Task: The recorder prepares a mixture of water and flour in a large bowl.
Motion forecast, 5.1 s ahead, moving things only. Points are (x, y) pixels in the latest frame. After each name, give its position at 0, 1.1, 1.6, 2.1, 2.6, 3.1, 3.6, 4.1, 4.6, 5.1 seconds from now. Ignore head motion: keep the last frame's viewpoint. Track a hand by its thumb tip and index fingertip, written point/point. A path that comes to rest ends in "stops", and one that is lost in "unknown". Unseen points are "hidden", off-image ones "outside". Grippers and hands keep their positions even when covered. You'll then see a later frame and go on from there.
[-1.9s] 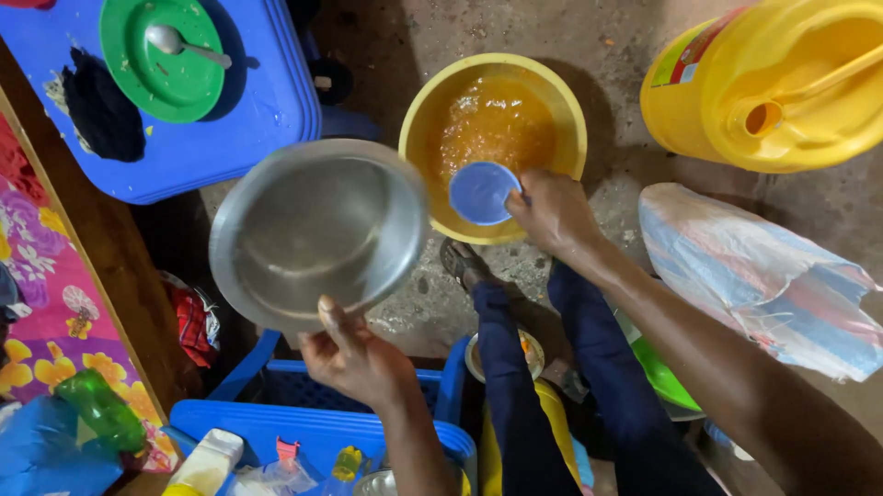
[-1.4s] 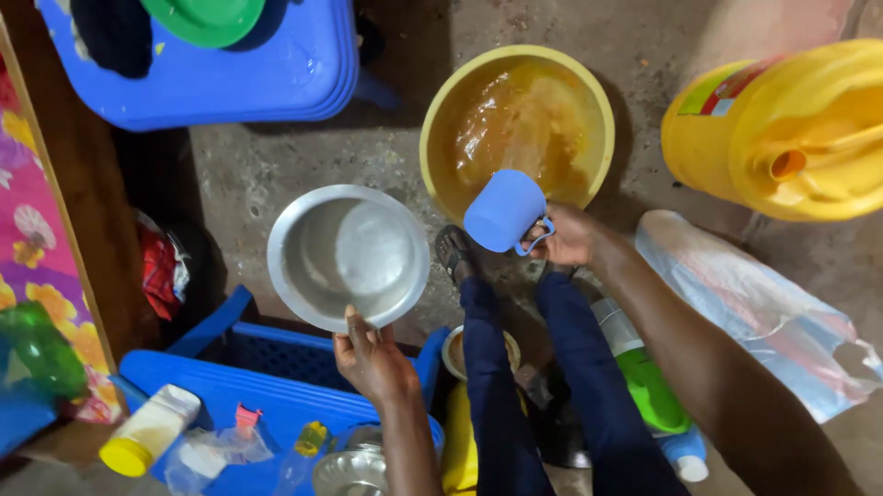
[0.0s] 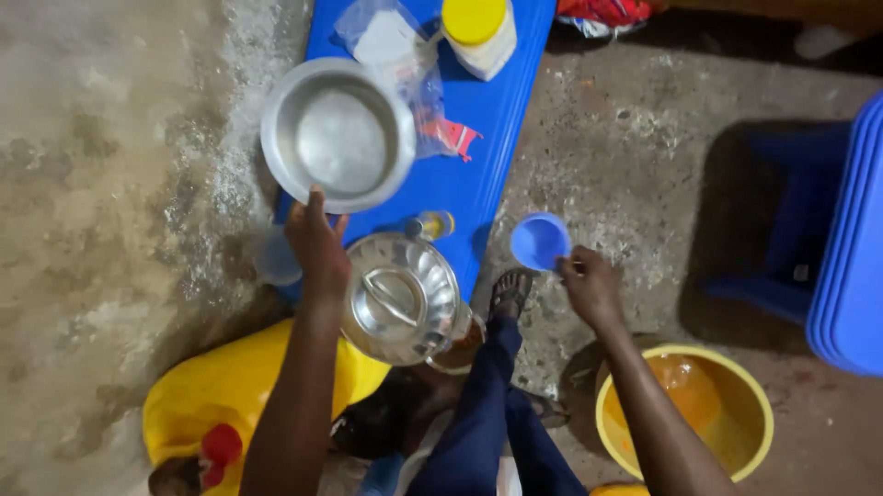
metal pot: (338, 135) (297, 67) stops
blue plastic cup: (539, 241) (406, 14) (406, 14) hidden hidden hidden hidden hidden hidden hidden
left hand: (328, 199)/(326, 197) (327, 205)/(323, 205) (504, 48)/(510, 49) outside outside outside outside outside outside outside
right hand: (560, 258)/(565, 265) (582, 98)/(593, 83) (729, 131)/(736, 129) (763, 53)/(776, 52) outside outside outside outside outside outside

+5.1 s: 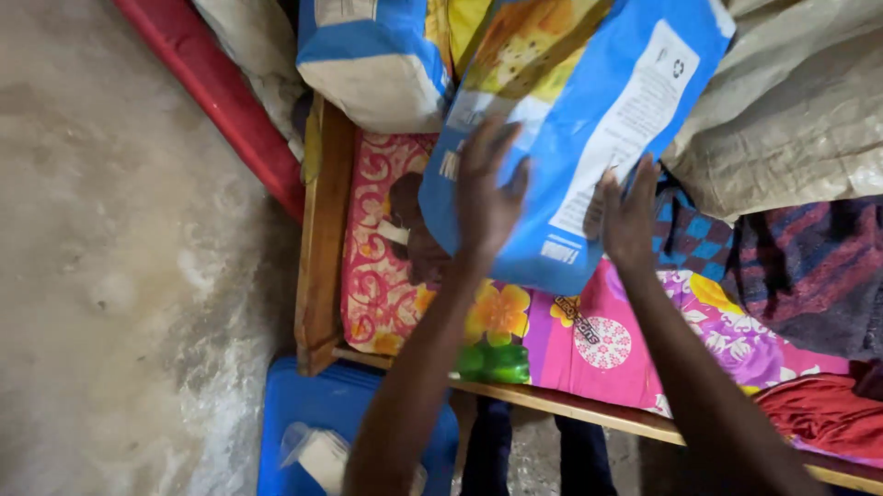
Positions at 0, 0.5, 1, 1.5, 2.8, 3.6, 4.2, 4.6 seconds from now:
large blue Farina flour sack: (573, 131) (611, 124) (581, 136) (567, 140) (583, 124) (575, 126) (554, 120) (555, 117)
left hand: (536, 168)/(514, 130) (489, 205)/(467, 182) (468, 183)/(449, 172) (482, 215)/(455, 202) (585, 242)/(579, 244) (547, 227)/(539, 239) (514, 207)/(519, 176) (527, 189)/(536, 159)
right hand: (619, 184)/(646, 166) (667, 182)/(681, 167) (582, 192)/(640, 161) (600, 192)/(630, 156) (611, 181)/(628, 190) (604, 185)/(625, 191) (602, 162)/(623, 165) (610, 164)/(633, 158)

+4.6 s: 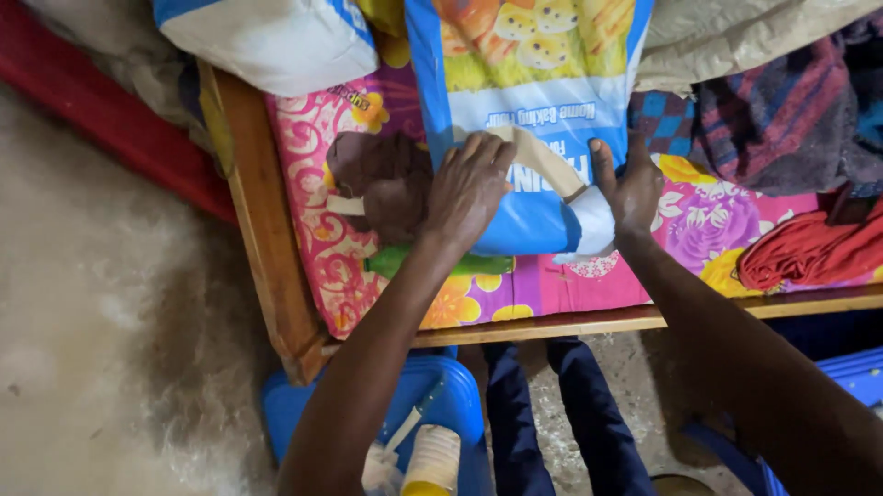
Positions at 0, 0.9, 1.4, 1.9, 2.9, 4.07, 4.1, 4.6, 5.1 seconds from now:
large blue Farina flour sack: (531, 103) (527, 98) (518, 97) (521, 103) (515, 87) (504, 165) (501, 168) (522, 145) (565, 187)
left hand: (511, 182)/(514, 150) (521, 307)/(520, 300) (528, 174)/(492, 164) (556, 183)/(552, 189) (517, 172)/(516, 169) (593, 328)/(597, 313) (592, 330)/(596, 317) (529, 307)/(504, 301) (558, 248)/(521, 232)
right hand: (595, 141)/(620, 131) (596, 136)/(619, 125) (586, 139)/(610, 128) (583, 151)/(613, 137) (533, 165)/(537, 145) (616, 323)/(606, 338) (618, 329)/(608, 341) (544, 371)/(541, 383) (579, 423)/(578, 428)

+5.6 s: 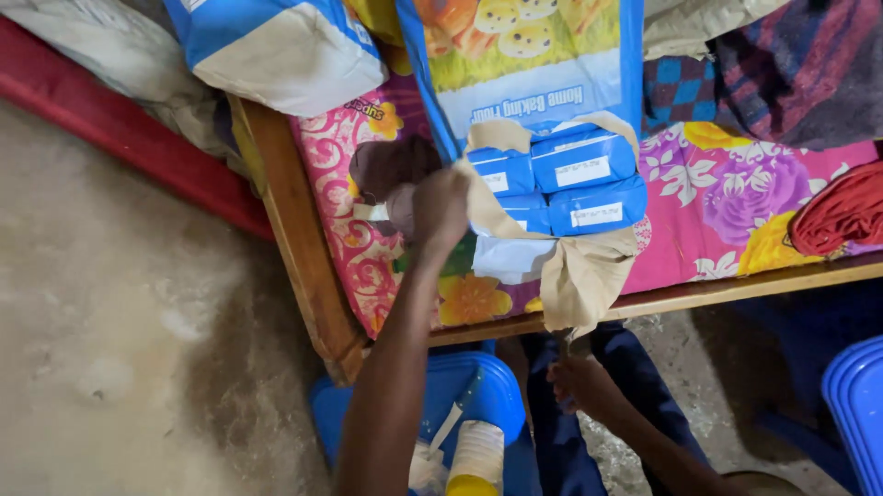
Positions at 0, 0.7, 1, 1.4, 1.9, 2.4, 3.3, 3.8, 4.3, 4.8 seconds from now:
large blue Farina flour sack: (531, 96) (543, 97) (537, 89) (539, 91) (544, 100) (508, 100) (490, 60) stops
small Farina flour packet: (521, 215) (521, 215) (521, 215) (458, 219) (451, 236) (434, 230) (473, 247) (466, 234) (582, 349) (829, 416)
left hand: (461, 183)/(467, 193) (504, 313)/(509, 323) (463, 254)/(454, 266) (468, 160)/(454, 174) (439, 274)/(446, 268) (471, 311)/(468, 304) (466, 255)/(454, 234) (451, 247)/(444, 233) (459, 265)/(504, 251) (561, 269)/(599, 256)
right hand: (559, 366)/(554, 378) (528, 254)/(533, 247) (482, 213)/(484, 188) (497, 204)/(484, 192) (497, 213)/(484, 205) (461, 253)/(452, 228) (509, 243)/(519, 254) (489, 224)/(496, 234) (601, 372)/(595, 343) (707, 460)/(739, 404)

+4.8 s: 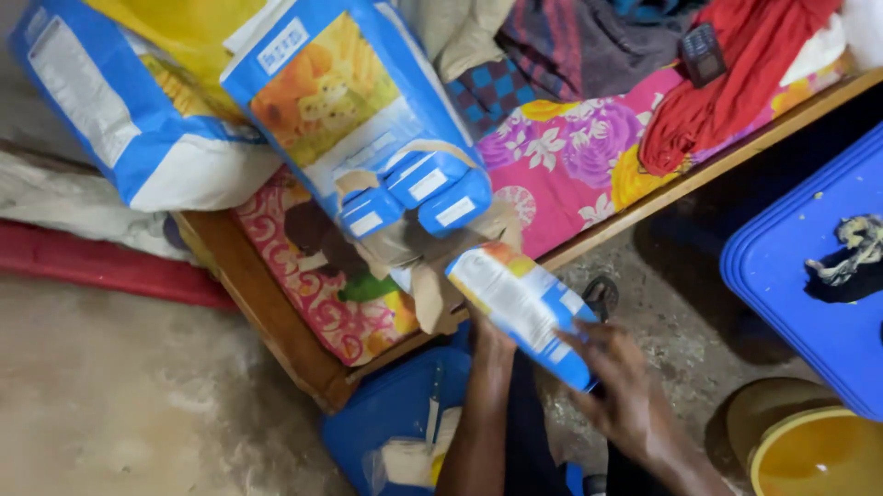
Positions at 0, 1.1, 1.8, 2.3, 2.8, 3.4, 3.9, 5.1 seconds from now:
small Farina flour packet: (527, 314) (682, 390) (828, 451) outside hidden hidden hidden hidden
left hand: (466, 275)/(497, 256) (637, 278)/(678, 301) (724, 306)/(759, 320) outside unknown
right hand: (567, 389)/(567, 335) (782, 431)/(728, 392) outside/(862, 485) unknown

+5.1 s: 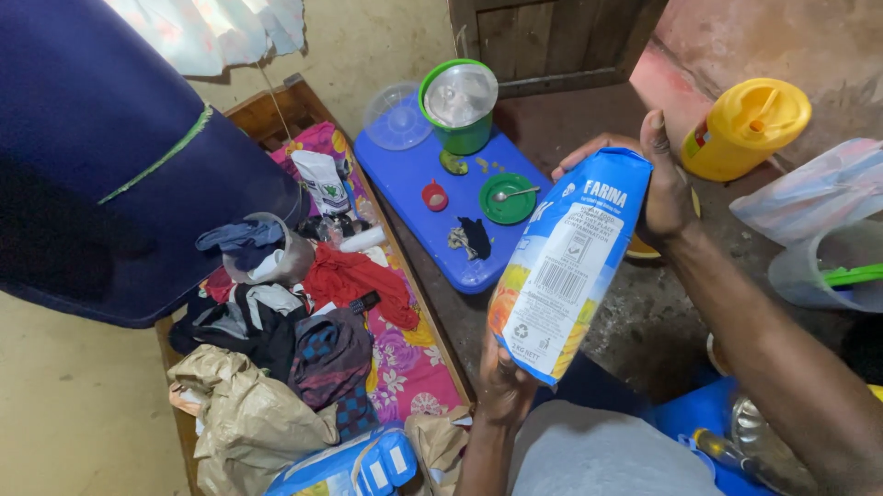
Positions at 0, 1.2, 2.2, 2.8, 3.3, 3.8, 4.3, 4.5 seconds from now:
small Farina flour packet: (570, 265) (593, 273) (605, 322) (572, 264) stops
left hand: (501, 358)/(518, 290) (504, 283)/(532, 268) (576, 285)/(574, 298) (558, 252)/(557, 258) (555, 251)/(560, 264) (557, 250)/(559, 262) (554, 264)/(556, 277) (558, 258)/(557, 266)
right hand: (664, 116)/(573, 171) (637, 213)/(629, 228) (639, 319)/(624, 330) (586, 264)/(578, 278) (585, 260)/(588, 259) (575, 265)/(579, 264) (567, 271)/(569, 269) (569, 279)/(570, 273)

